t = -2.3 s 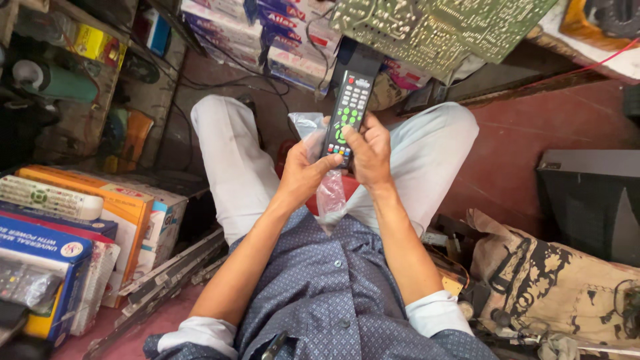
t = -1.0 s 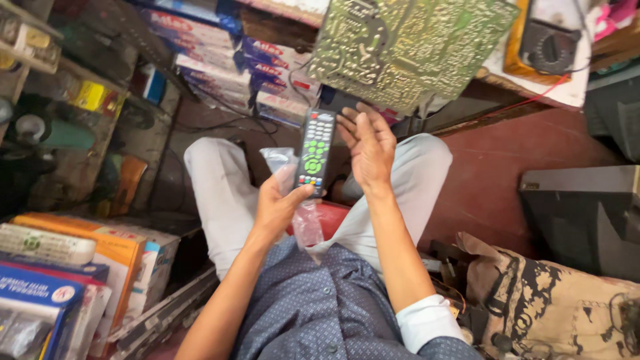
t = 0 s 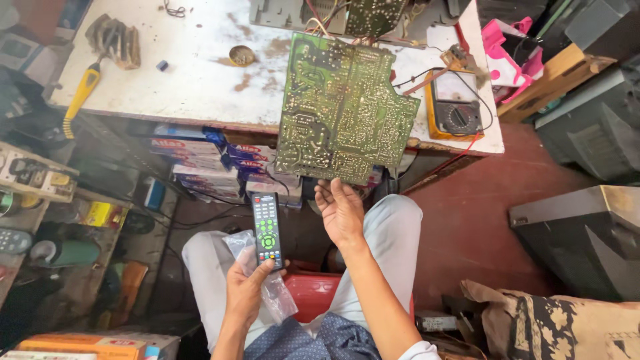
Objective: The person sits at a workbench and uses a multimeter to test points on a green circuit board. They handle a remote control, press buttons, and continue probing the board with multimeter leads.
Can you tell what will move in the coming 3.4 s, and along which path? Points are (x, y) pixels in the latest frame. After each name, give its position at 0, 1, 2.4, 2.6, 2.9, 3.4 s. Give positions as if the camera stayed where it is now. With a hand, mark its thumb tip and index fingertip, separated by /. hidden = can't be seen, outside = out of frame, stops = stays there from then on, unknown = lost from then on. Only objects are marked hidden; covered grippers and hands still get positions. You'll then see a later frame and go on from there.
black remote control with green buttons: (267, 231) (254, 234) (268, 221) (265, 224) (261, 232) (273, 229)
clear plastic sleeve: (262, 280) (248, 282) (260, 266) (260, 268) (257, 284) (268, 277)

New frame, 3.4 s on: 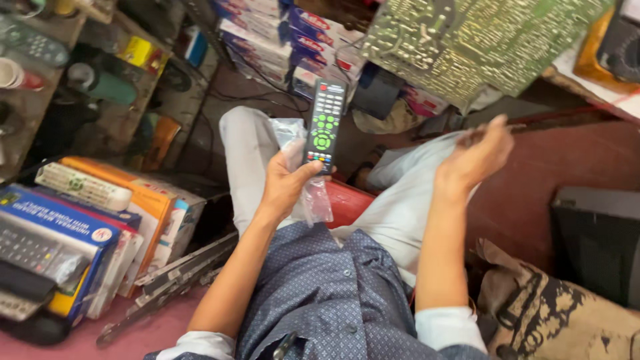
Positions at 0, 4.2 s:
right hand: (499, 115)/(491, 119) (528, 130)/(554, 129)

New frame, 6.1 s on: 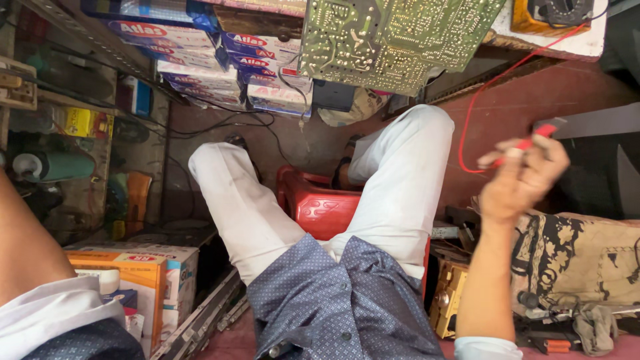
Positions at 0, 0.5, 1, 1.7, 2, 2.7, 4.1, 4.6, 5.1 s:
red multimeter probe: (526, 143) (407, 128) (391, 112) (380, 91) (374, 85) (375, 81) (381, 87) stops
right hand: (517, 149)/(536, 139) (406, 138)/(408, 130) (393, 121)/(397, 115) (384, 102)/(390, 93) (378, 95)/(383, 85) (383, 89)/(385, 79) (386, 95)/(392, 87) (387, 97)/(393, 88) (390, 91)/(393, 84)

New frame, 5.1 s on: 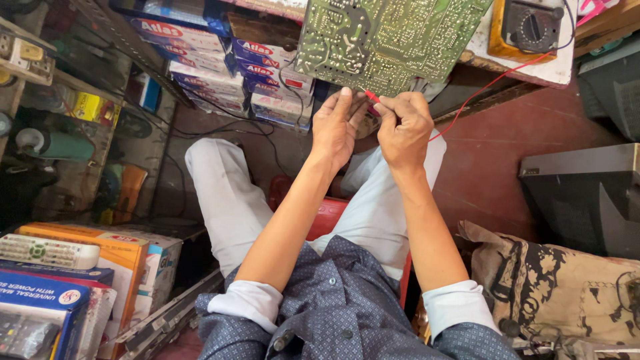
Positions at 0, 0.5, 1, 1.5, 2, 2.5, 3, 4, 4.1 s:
red multimeter probe: (373, 98) (372, 98) (430, 108) (413, 101) (404, 103) (390, 112) (402, 110) (399, 118) (389, 113)
left hand: (345, 91)/(352, 91) (344, 90)/(352, 90) (343, 92)/(350, 90) (344, 92)/(354, 92) (344, 92)/(354, 92) (346, 92)/(355, 93) (339, 104)/(348, 100) (243, 122)/(251, 117) (256, 129)/(264, 124)
right hand: (380, 104)/(383, 97) (377, 106)/(381, 100) (420, 103)/(431, 103) (414, 108)/(416, 104) (404, 109)/(408, 104) (392, 117)/(395, 113) (403, 118)/(408, 112) (388, 114)/(397, 81) (385, 111)/(388, 70)

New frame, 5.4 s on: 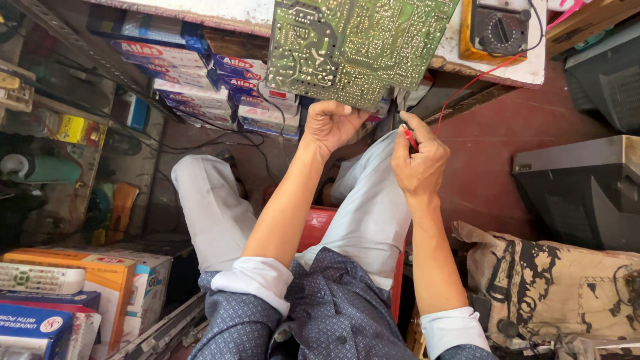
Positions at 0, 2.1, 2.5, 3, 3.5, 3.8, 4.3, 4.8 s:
right hand: (402, 127)/(405, 113) (421, 146)/(416, 142) (316, 137)/(311, 125) (314, 137)/(308, 138) (310, 137)/(306, 136) (310, 135)/(307, 134) (328, 140)/(309, 128) (327, 138)/(309, 134)

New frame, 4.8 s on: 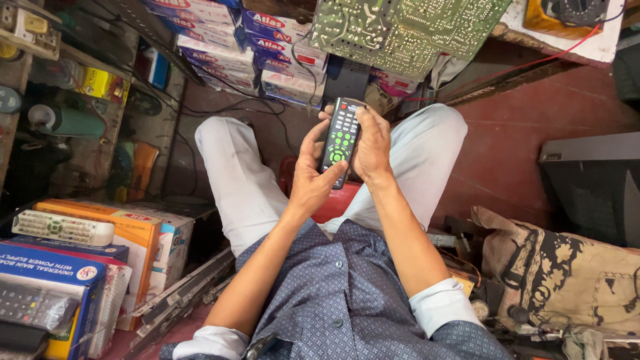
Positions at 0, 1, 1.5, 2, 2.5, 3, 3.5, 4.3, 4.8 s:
black remote control with green buttons: (341, 141) (340, 140) (338, 134) (338, 135) (343, 137) (340, 137) (331, 138) (95, 75) hidden
left hand: (346, 164)/(326, 122) (345, 163)/(323, 120) (344, 157)/(322, 116) (344, 158)/(324, 116) (347, 158)/(327, 116) (344, 158)/(327, 116) (336, 156)/(318, 116) (149, 112)/(89, 68) (39, 90)/(2, 54)
right hand: (362, 108)/(342, 102) (356, 114)/(339, 109) (348, 127)/(337, 113) (346, 128)/(336, 121) (341, 127)/(336, 122) (337, 134)/(333, 122) (335, 136)/(327, 120) (479, 74)/(471, 70) (519, 66)/(516, 60)

